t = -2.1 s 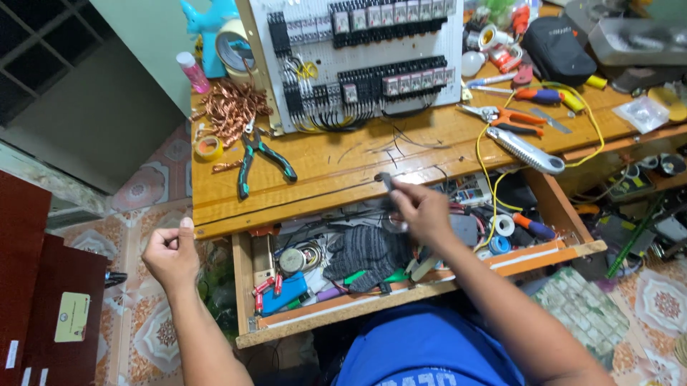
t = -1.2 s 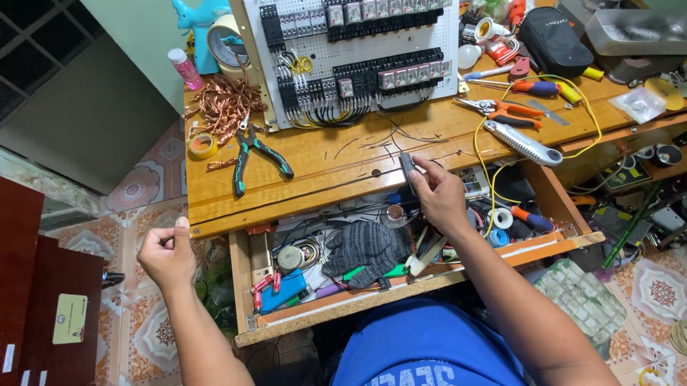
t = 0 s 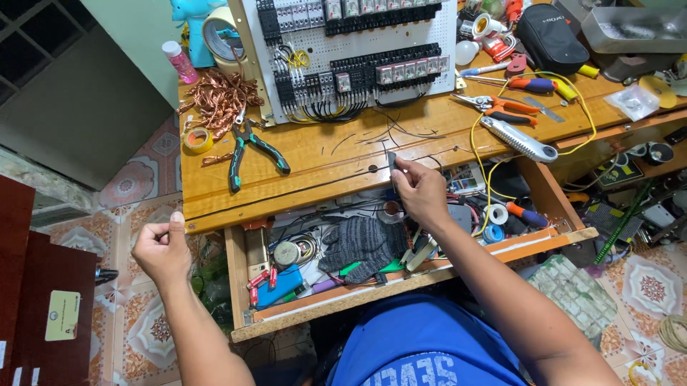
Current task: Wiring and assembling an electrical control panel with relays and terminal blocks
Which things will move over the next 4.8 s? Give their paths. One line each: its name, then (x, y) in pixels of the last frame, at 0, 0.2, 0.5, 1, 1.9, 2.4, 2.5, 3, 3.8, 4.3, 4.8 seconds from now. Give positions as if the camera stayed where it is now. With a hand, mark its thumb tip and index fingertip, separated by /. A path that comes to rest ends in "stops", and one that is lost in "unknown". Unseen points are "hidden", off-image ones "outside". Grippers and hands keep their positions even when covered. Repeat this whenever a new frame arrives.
grey snap-off knife blade: (392, 163) (378, 167) (330, 177) (384, 171) (377, 171) (376, 170) (374, 170) (313, 196) (372, 172) (369, 172) (353, 175)
right hand: (395, 175)/(394, 161) (376, 183)/(373, 169) (329, 193)/(329, 173) (390, 182)/(389, 166) (379, 183)/(378, 168) (382, 180)/(381, 166) (380, 181)/(379, 165) (319, 206)/(315, 185) (375, 184)/(374, 167) (374, 185)/(373, 169) (357, 186)/(356, 172)

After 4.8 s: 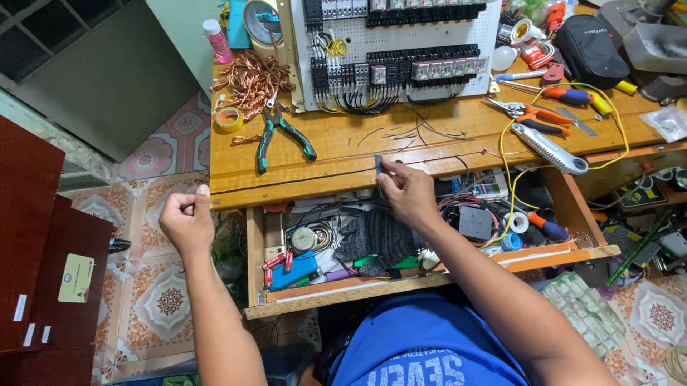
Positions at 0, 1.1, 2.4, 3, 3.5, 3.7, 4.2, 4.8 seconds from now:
grey snap-off knife blade: (379, 167) (372, 172) (334, 171) (340, 177) (327, 177) (320, 177) (268, 191) (425, 118)
long thin black wire with copper core: (311, 179) (307, 179) (301, 177) (303, 181) (296, 179) (292, 179) (294, 180) (312, 187)
right hand: (382, 179)/(382, 165) (373, 186)/(372, 170) (332, 182)/(337, 166) (338, 194)/(338, 175) (330, 190)/(330, 172) (322, 188)/(322, 171) (269, 205)/(268, 185) (435, 122)/(435, 116)

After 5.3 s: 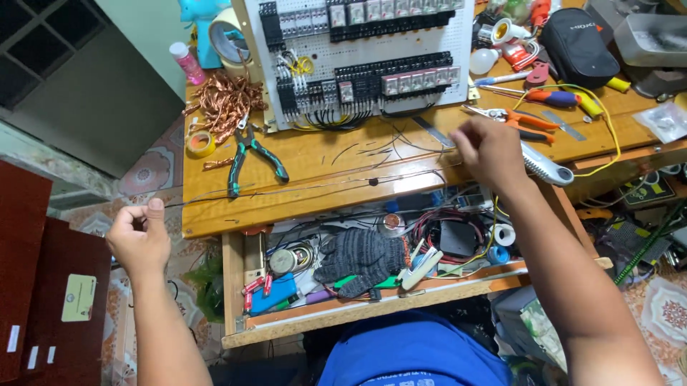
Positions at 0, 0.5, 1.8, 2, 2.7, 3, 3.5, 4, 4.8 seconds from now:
long thin black wire with copper core: (301, 190) (300, 189) (270, 197) (267, 199) (244, 253) (243, 266) (247, 291) (278, 297) (348, 247)
left hand: (155, 200)/(154, 219) (163, 194)/(161, 206) (171, 197)/(166, 208) (166, 199)/(162, 212) (152, 258)/(151, 262) (155, 273)/(151, 276) (158, 344)/(146, 343) (186, 370)/(167, 365) (358, 265)/(348, 255)
right hand: (450, 135)/(458, 142) (429, 200)/(434, 206) (281, 247)/(302, 252) (282, 236)/(296, 246) (219, 295)/(237, 302) (222, 324)/(240, 326) (304, 291)/(295, 267) (333, 270)/(325, 264) (360, 247)/(359, 242)

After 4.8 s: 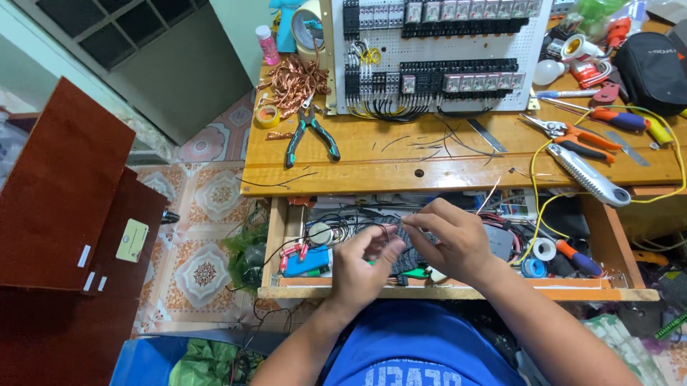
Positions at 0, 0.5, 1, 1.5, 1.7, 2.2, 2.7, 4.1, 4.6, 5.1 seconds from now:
long thin black wire with copper core: (395, 225) (390, 231) (397, 226) (433, 198) (459, 177) (503, 150) (432, 156) (385, 144) (379, 144) (374, 143)
left hand: (402, 242)/(393, 234) (378, 245)/(374, 255) (373, 238)/(366, 224) (391, 207)/(388, 212) (416, 190)/(414, 193) (469, 143)/(464, 142) (344, 117)/(349, 123) (309, 126)/(313, 132) stops
right hand: (407, 227)/(406, 223) (407, 220)/(419, 228) (419, 220)/(426, 219) (499, 177)/(498, 178) (525, 156)/(527, 158) (550, 152)/(551, 150) (530, 172)/(532, 156) (547, 152)/(560, 145) (512, 189)/(517, 183) (522, 123)/(531, 121)

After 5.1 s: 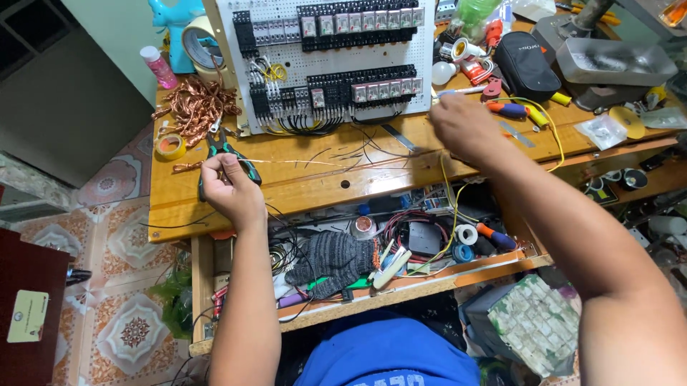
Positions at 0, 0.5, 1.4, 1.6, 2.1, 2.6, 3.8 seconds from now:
long thin black wire with copper core: (301, 162) (299, 162) (376, 216) (402, 192) (422, 169) (424, 171) (410, 172)
left hand: (224, 156)/(229, 160) (223, 157)/(228, 160) (293, 155)/(292, 157) (354, 156)/(353, 160) (411, 165)/(408, 161) (402, 180)/(409, 174) (401, 175)/(398, 175)
right hand: (435, 124)/(443, 121) (466, 202)/(469, 195) (477, 226)/(471, 219) (477, 194)/(470, 180) (439, 170)/(437, 166) (441, 175)/(444, 175) (426, 179)/(435, 177)

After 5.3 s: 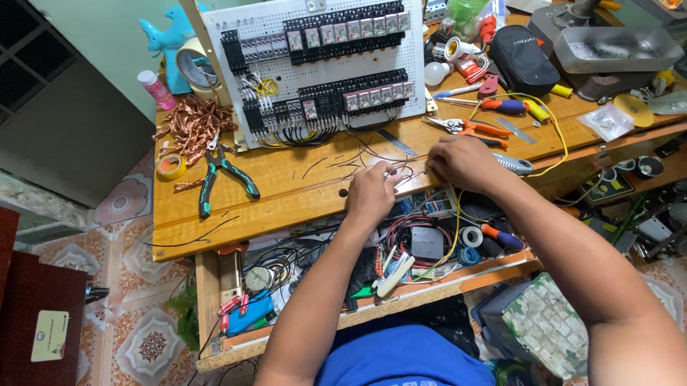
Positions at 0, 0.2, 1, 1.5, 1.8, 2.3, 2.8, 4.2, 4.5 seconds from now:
long thin black wire with copper core: (408, 167) (408, 176) (356, 210) (345, 226) (350, 223) (349, 214) (363, 211) (417, 184) (415, 185)
left hand: (397, 179)/(393, 176) (394, 186)/(387, 180) (295, 247)/(294, 243) (274, 279)/(272, 274) (278, 269)/(271, 273) (268, 260)/(266, 267) (271, 260)/(269, 269) (272, 258)/(268, 266) (266, 258)/(266, 266)
right hand: (429, 166)/(436, 164) (434, 176)/(441, 175) (421, 187)/(435, 178) (418, 179)/(417, 173) (414, 172)/(419, 169) (389, 153)/(392, 154) (383, 85)/(383, 90) unknown

